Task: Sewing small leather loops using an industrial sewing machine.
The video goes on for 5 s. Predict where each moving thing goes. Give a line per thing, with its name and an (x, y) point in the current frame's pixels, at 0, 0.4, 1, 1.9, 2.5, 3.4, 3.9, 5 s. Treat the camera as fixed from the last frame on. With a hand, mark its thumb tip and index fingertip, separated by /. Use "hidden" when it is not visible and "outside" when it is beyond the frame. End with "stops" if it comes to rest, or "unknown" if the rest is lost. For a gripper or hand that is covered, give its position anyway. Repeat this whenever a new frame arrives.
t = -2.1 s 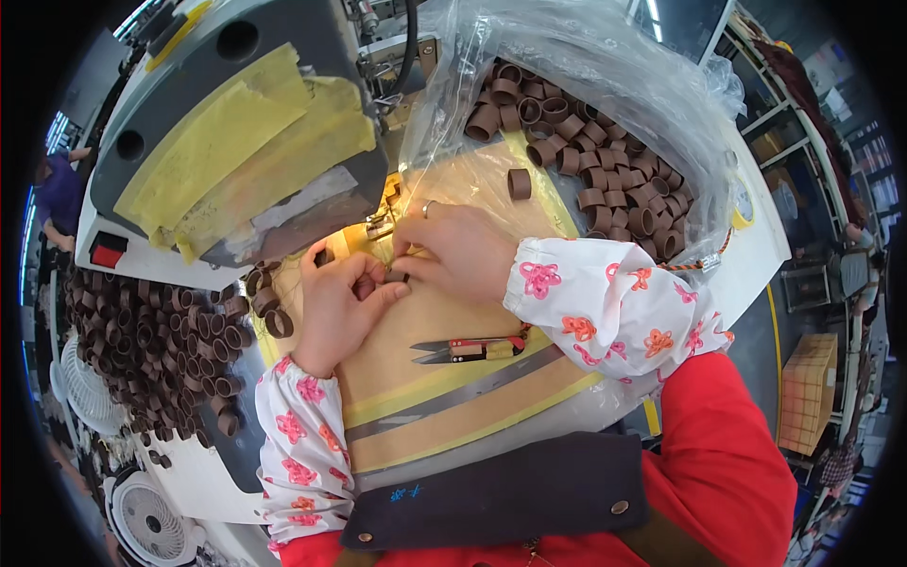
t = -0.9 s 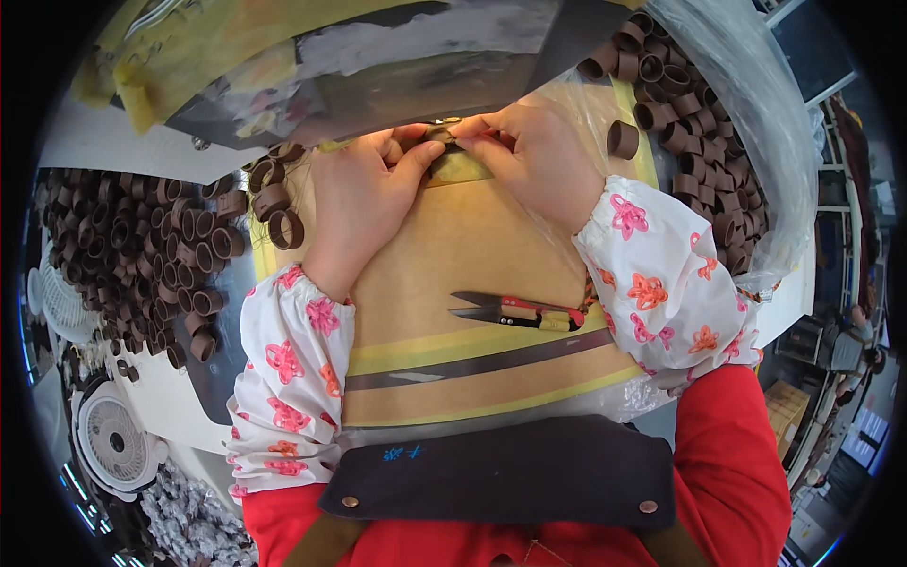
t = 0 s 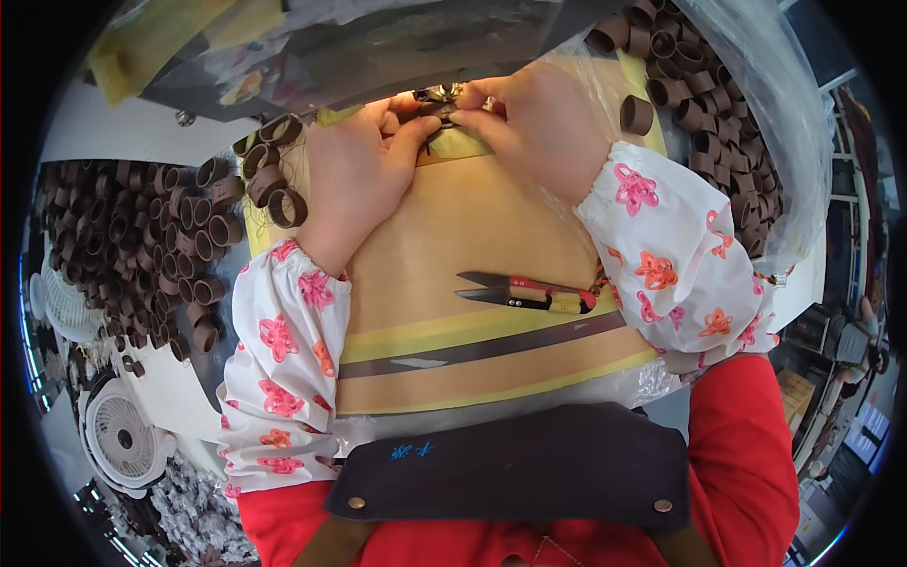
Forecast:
brown leather loop: (439, 113) (445, 112) (362, 163) (344, 139) stops
brown leather loop: (636, 115) (636, 115) (571, 116) (464, 130) (463, 152) (458, 127) (459, 159) (449, 161)
left hand: (431, 120)/(410, 116) (432, 121)/(411, 112) (337, 182)/(327, 197) (448, 149)/(430, 132) (439, 152)/(431, 140) (444, 148)/(426, 125) (437, 159)/(436, 140) (425, 156)/(435, 134)
right hand: (463, 113)/(476, 105) (465, 115)/(478, 106) (547, 104)/(572, 84) (480, 137)/(476, 104) (473, 134)/(464, 127) (487, 139)/(489, 125) (486, 152)/(477, 140) (477, 157)/(478, 140)

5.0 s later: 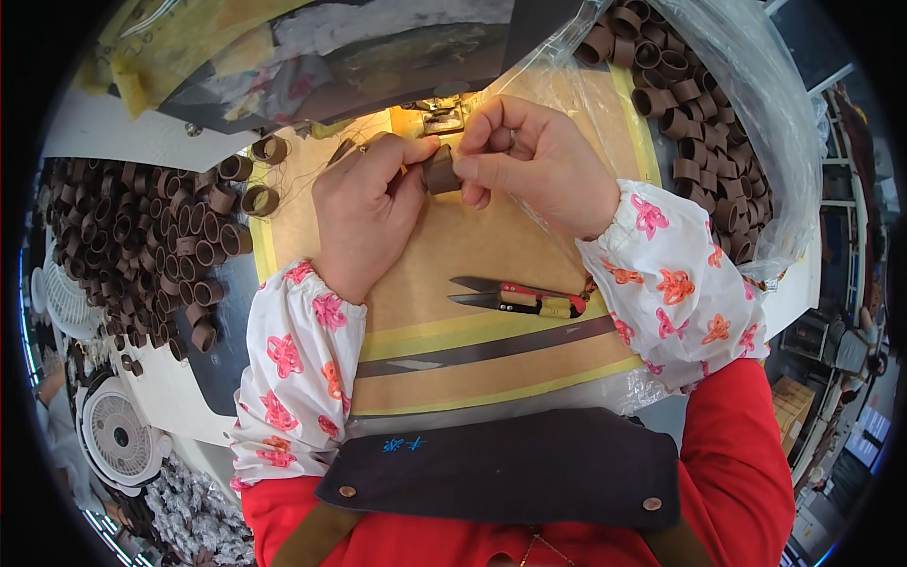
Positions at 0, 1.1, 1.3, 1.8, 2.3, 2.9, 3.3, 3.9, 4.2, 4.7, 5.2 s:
brown leather loop: (441, 172) (441, 172) (443, 171) (447, 166) (832, 216) hidden hidden hidden hidden hidden hidden
brown leather loop: hidden hidden hidden hidden hidden hidden hidden (469, 128) (463, 163) (450, 141) (437, 126)
left hand: (418, 167)/(428, 146) (418, 167)/(426, 149) (418, 167)/(426, 149) (416, 166)/(423, 148) (388, 138)/(388, 128) (371, 138)/(373, 130) (408, 140)/(410, 128) (436, 151)/(436, 143) (450, 170)/(441, 170) (438, 158)/(426, 139) (429, 132)/(413, 124)

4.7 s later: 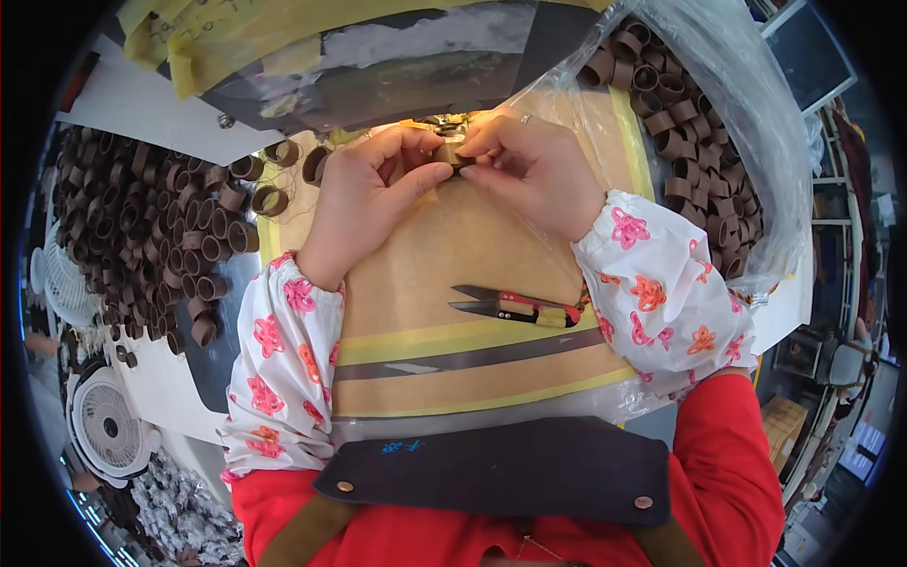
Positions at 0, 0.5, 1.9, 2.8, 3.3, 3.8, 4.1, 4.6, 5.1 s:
brown leather loop: (455, 156) (443, 141) (438, 135) (442, 143) (445, 148) (444, 138) (448, 137) (445, 141) (439, 134)
left hand: (443, 171)/(432, 152) (434, 146)/(420, 138) (437, 141)/(413, 137) (448, 177)/(446, 184) (434, 160)/(424, 144) (433, 147)/(417, 135) (438, 144)/(421, 137) (431, 144)/(415, 137) (433, 141)/(404, 147)
right hand: (474, 170)/(474, 154) (463, 143)/(464, 132) (464, 142)/(476, 135) (442, 244)/(430, 226) (472, 155)/(467, 144) (474, 142)/(479, 138) (469, 139)/(471, 128) (466, 142)/(475, 134) (453, 144)/(464, 131)

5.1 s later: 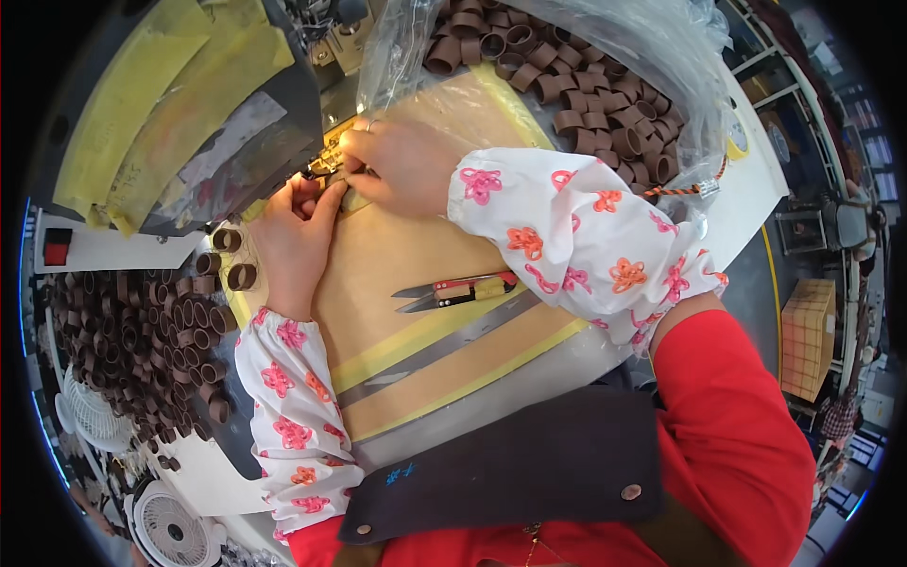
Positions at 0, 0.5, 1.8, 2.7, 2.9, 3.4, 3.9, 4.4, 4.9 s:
brown leather loop: (337, 177) (258, 235) (242, 234) (242, 234) (242, 234) (242, 234) (242, 234) (242, 234) hidden
brown leather loop: hidden hidden (368, 184) (348, 183) (346, 180) (349, 177) (349, 177) (347, 175) (361, 202)
left hand: (339, 184)/(321, 199) (250, 267)/(249, 268) (338, 194)/(323, 195) (349, 193)/(334, 189) (346, 185)/(334, 185) (346, 184)/(331, 190) (343, 186)/(330, 192) (347, 185)/(328, 191) (360, 211)/(352, 215)
right hand: (354, 180)/(359, 166) (522, 88)/(504, 74) (380, 186)/(365, 159) (369, 178)/(357, 170) (362, 173)/(359, 164) (372, 168)/(378, 164) (361, 172)/(367, 164) (364, 177)/(364, 166) (366, 209)/(359, 198)

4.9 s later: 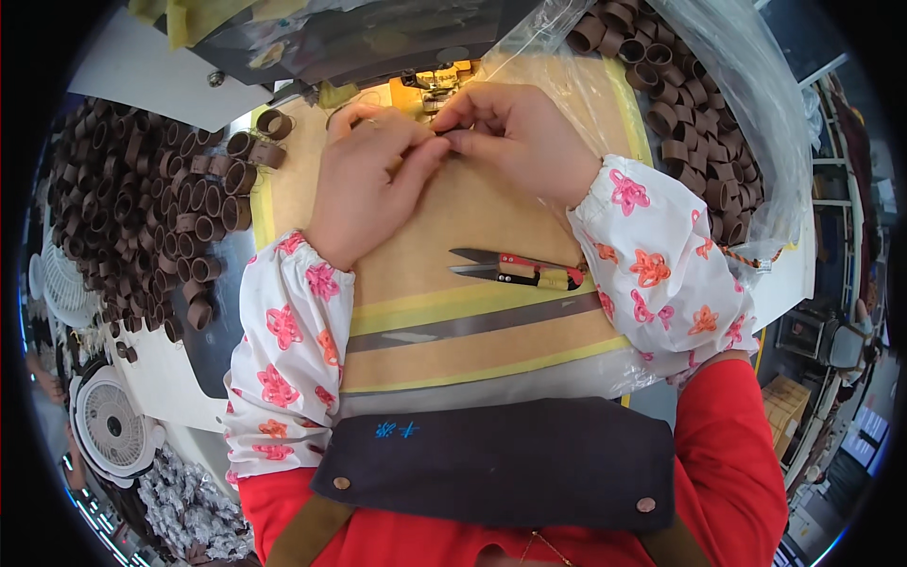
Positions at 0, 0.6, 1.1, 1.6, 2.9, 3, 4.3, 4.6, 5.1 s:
brown leather loop: (446, 136) (436, 122) (432, 104) (437, 105) (310, 164) (312, 162) (307, 127) stops
brown leather loop: hidden hidden hidden hidden (637, 70) (637, 70) (436, 120) (436, 115) (431, 106)
left hand: (444, 145)/(430, 146) (422, 138)/(413, 120) (428, 115)/(404, 114) (426, 111)/(398, 111) (291, 183)/(283, 193) (287, 183)/(279, 191) (425, 136)/(414, 118) (437, 126)/(416, 115) (431, 113)/(411, 109)
right hand: (449, 145)/(445, 131) (462, 130)/(452, 119) (453, 105)/(454, 95) (459, 106)/(466, 96) (620, 112)/(622, 94) (648, 110)/(645, 92) (464, 142)/(469, 118) (464, 122)/(459, 112) (453, 105)/(454, 98)

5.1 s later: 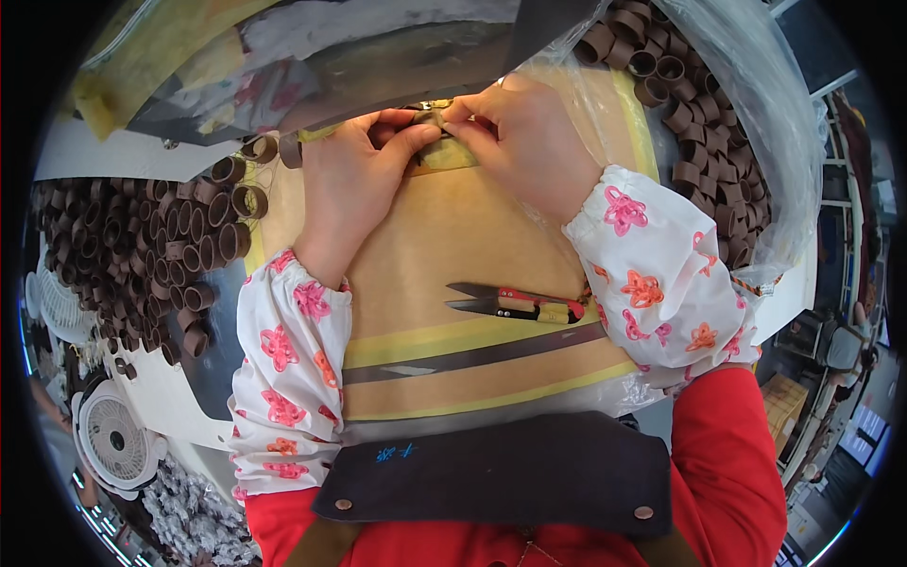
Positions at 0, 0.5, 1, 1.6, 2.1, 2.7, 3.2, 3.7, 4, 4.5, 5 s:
brown leather loop: (429, 122) (435, 123) (439, 122) (449, 173) (439, 217) (432, 122) (433, 122) (433, 121) (438, 123) (395, 149) (268, 212)
left hand: (429, 129)/(408, 123) (428, 126)/(407, 122) (433, 127)/(410, 120) (451, 189)/(418, 183) (418, 161)/(402, 171) (420, 136)/(401, 126) (426, 129)/(391, 136) (419, 129)/(396, 127) (424, 127)/(384, 145) (372, 171)/(355, 190) (365, 183)/(356, 136)
right hand: (453, 122)/(454, 114) (457, 122)/(465, 111) (458, 121)/(468, 111) (464, 173)/(468, 159) (450, 228)/(425, 211) (458, 125)/(459, 117) (458, 122)/(462, 112) (455, 122)/(462, 114) (456, 128)/(466, 118) (425, 156)/(440, 138) (555, 38)/(556, 27)

